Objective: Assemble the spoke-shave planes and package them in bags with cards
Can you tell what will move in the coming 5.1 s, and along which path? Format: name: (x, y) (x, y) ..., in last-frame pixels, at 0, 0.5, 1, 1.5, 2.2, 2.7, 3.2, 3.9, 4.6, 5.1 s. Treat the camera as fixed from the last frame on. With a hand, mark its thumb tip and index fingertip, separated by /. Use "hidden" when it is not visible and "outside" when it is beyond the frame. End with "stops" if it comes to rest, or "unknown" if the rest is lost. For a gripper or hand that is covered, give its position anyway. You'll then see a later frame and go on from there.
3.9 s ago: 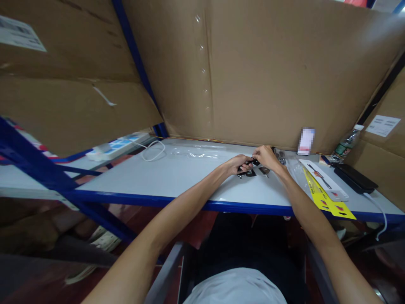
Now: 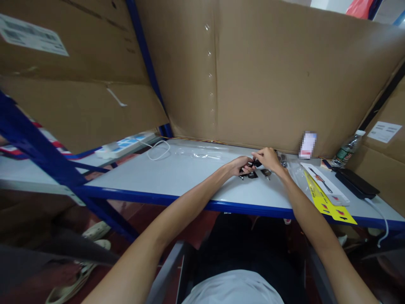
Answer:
left hand: (254, 162)/(255, 162) (254, 163)/(255, 161) (255, 162)/(255, 161) (254, 164)/(255, 163) (255, 164)/(255, 163) (254, 163)/(255, 163) (254, 163)/(253, 162) (252, 155)/(256, 156) stops
right hand: (251, 152)/(255, 160) (253, 152)/(257, 159) (252, 151)/(256, 159) (254, 150)/(258, 157) (256, 149)/(257, 157) (258, 154)/(260, 158) (258, 154)/(259, 158) (258, 155)/(259, 159) (257, 154)/(257, 157) (263, 148)/(260, 150)

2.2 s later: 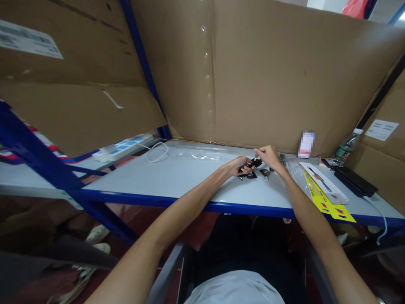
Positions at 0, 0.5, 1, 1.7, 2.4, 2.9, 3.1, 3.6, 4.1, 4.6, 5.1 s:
left hand: (254, 164)/(254, 163) (253, 163)/(253, 163) (252, 163)/(252, 162) (251, 155)/(255, 156) (250, 154)/(253, 155) (251, 157)/(252, 156) stops
right hand: (254, 149)/(256, 157) (256, 154)/(259, 158) (257, 154)/(258, 158) (257, 155)/(258, 159) (256, 154)/(256, 157) (262, 148)/(259, 150) (255, 154)/(253, 153) (253, 156)/(253, 154) (254, 154)/(255, 158) (253, 155)/(253, 154) (255, 151)/(257, 158)

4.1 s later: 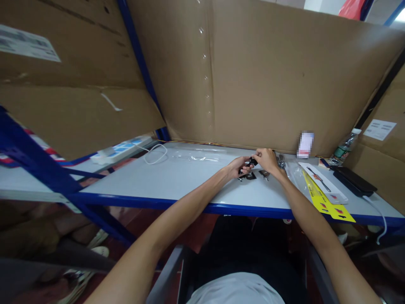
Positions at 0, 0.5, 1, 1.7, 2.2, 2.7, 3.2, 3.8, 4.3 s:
left hand: (253, 159)/(253, 159) (252, 160)/(252, 159) (252, 158)/(253, 161) (251, 158)/(253, 160) (251, 158)/(252, 160) (252, 157)/(253, 162) (251, 152)/(254, 158) stops
right hand: (253, 155)/(254, 158) (252, 156)/(252, 155) (254, 152)/(256, 158) (254, 154)/(252, 153) (254, 157)/(252, 154) (254, 152)/(256, 158) (262, 142)/(263, 152) (261, 144)/(261, 152) (257, 146)/(258, 154)

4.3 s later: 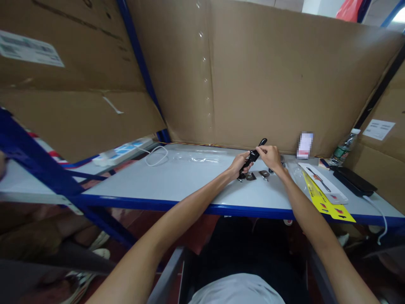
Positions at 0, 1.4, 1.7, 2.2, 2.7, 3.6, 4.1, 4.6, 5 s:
black spokeshave plane: (253, 156) (251, 154) (251, 154) (251, 151) (249, 149) (248, 149) (248, 149) (251, 150) (253, 152)
left hand: (251, 151)/(252, 158) (252, 147)/(253, 155) (253, 147)/(253, 156) (249, 146)/(251, 153) (246, 144)/(250, 153) (245, 144)/(249, 154) (246, 144)/(248, 153) (248, 145)/(249, 152) (253, 148)/(253, 154)

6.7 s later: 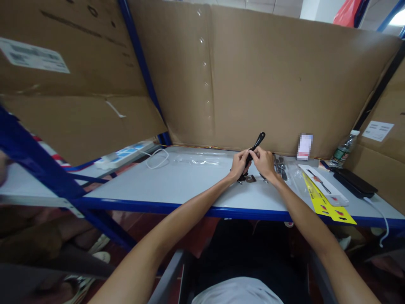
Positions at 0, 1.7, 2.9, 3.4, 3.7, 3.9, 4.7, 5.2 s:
black spokeshave plane: (251, 155) (245, 149) (270, 148) (263, 146) (256, 134) (256, 141) (258, 150) (251, 161)
right hand: (250, 150)/(251, 156) (242, 161)/(244, 164) (263, 163)/(270, 169) (257, 159)/(267, 168) (255, 142)/(265, 152) (257, 148)/(264, 157) (261, 159)/(264, 161) (253, 167)/(256, 167)

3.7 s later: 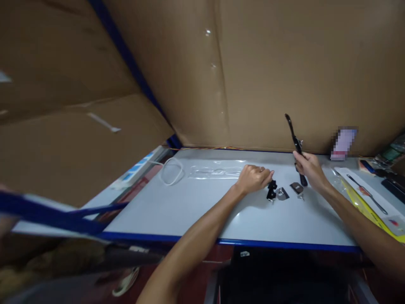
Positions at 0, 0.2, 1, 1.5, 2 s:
black spokeshave plane: (297, 146) (295, 152) (291, 158) (280, 169) (278, 166)
left hand: (274, 173)/(264, 181) (272, 169)/(264, 177) (257, 164)/(246, 175) stops
right hand: (293, 152)/(302, 163) (293, 157)/(299, 167) (293, 166)/(294, 166) (281, 173)/(283, 172) (338, 151)/(332, 154)

